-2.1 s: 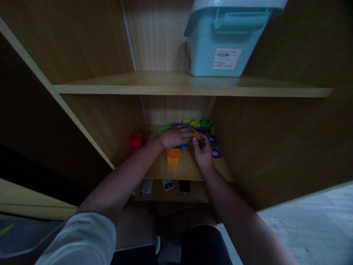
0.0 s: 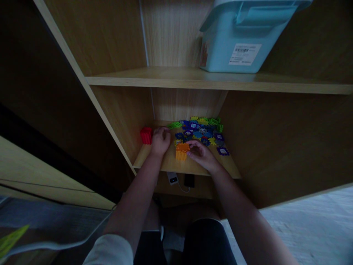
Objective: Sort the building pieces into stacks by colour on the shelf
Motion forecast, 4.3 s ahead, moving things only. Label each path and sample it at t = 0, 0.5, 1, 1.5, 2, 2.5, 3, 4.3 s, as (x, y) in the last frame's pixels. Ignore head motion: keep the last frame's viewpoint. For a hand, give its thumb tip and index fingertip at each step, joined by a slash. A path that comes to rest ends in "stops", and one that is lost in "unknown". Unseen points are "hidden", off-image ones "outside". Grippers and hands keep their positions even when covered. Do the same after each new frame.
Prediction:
left hand: (168, 131)/(170, 132) (181, 158)/(182, 139) (182, 156)/(183, 144) stops

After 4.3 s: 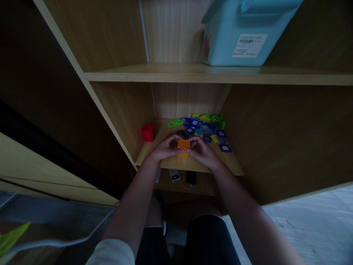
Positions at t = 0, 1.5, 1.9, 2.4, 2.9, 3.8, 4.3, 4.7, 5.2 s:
orange building piece: hidden (171, 137) (171, 133) (170, 129) (183, 134) (192, 138) (185, 141) stops
left hand: (184, 153)/(183, 141) (173, 141)/(171, 134) (171, 135)/(172, 134) (169, 135)/(171, 129) (182, 137)/(182, 129) (185, 140)/(183, 128) (184, 155)/(182, 136) (183, 151)/(182, 139) (184, 151)/(182, 140)
right hand: (187, 151)/(189, 142) (195, 141)/(192, 139) (196, 141)/(192, 139) (193, 144)/(195, 138) (188, 149)/(197, 132) (191, 147)/(196, 135) (188, 147)/(190, 140) stops

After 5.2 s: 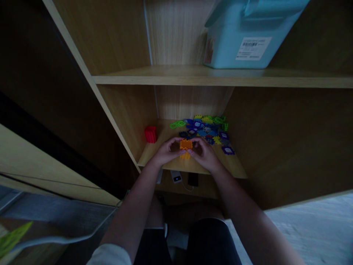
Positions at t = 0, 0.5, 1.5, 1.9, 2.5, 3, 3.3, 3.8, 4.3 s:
left hand: (186, 152)/(185, 141) (185, 151)/(184, 140) (180, 149)/(180, 141) (181, 149)/(181, 139) (183, 151)/(183, 139) (183, 150)/(182, 139) (183, 150)/(182, 139) (183, 151)/(182, 139) (181, 147)/(182, 138)
right hand: (188, 150)/(190, 143) (190, 149)/(190, 142) (195, 145)/(192, 142) (188, 153)/(190, 140) (188, 152)/(191, 141) (188, 151)/(192, 141) (189, 151)/(191, 141) (192, 149)/(192, 141) (194, 146)/(193, 141)

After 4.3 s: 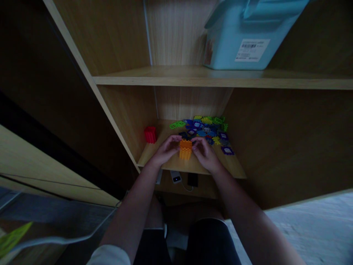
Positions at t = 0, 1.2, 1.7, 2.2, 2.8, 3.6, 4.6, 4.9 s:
orange building piece: hidden hidden (184, 129) (180, 129) (181, 119) (195, 120) (189, 141) (186, 144)
left hand: (180, 147)/(182, 139) (188, 128)/(189, 126) (185, 130)/(184, 131) (183, 130)/(180, 131) (181, 118)/(180, 122) (192, 123)/(195, 123) (183, 142)/(180, 132) (185, 155)/(184, 141)
right hand: (193, 147)/(192, 141) (204, 136)/(198, 140) (203, 136)/(198, 141) (204, 136)/(199, 140) (204, 136)/(198, 140) (198, 140)/(205, 129) (193, 146)/(194, 139) (191, 148)/(191, 142)

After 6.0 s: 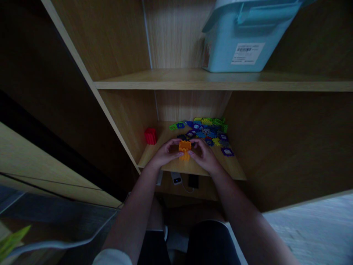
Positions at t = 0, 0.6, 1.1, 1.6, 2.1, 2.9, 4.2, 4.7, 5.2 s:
left hand: (184, 155)/(183, 142) (184, 155)/(183, 144) (183, 153)/(183, 145) (184, 155)/(183, 145) (184, 155)/(183, 145) (184, 154)/(183, 145) (185, 157)/(183, 145) (176, 143)/(174, 147) (178, 148)/(177, 150)

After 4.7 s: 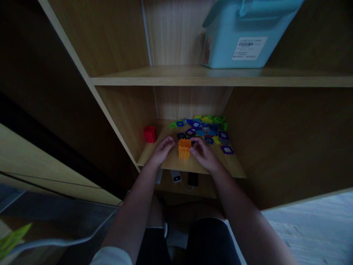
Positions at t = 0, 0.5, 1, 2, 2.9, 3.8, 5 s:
stack of orange building pieces: (184, 149) (184, 149) (185, 149) (185, 149) (167, 148) (148, 143) (147, 142)
orange building piece: (185, 143) (185, 143) (185, 144) (185, 144) (167, 142) (149, 137) (146, 136)
left hand: (176, 141)/(174, 145) (178, 146)/(177, 149) (178, 146)/(178, 148) (173, 142)/(171, 147) (168, 220)/(163, 227) (173, 247)/(170, 243) (172, 246)/(169, 242)
right hand: (190, 148)/(190, 141) (187, 153)/(191, 141) (188, 152)/(191, 141) (184, 160)/(187, 142) (167, 159)/(171, 143) (149, 153)/(155, 139) (183, 151)/(184, 148)

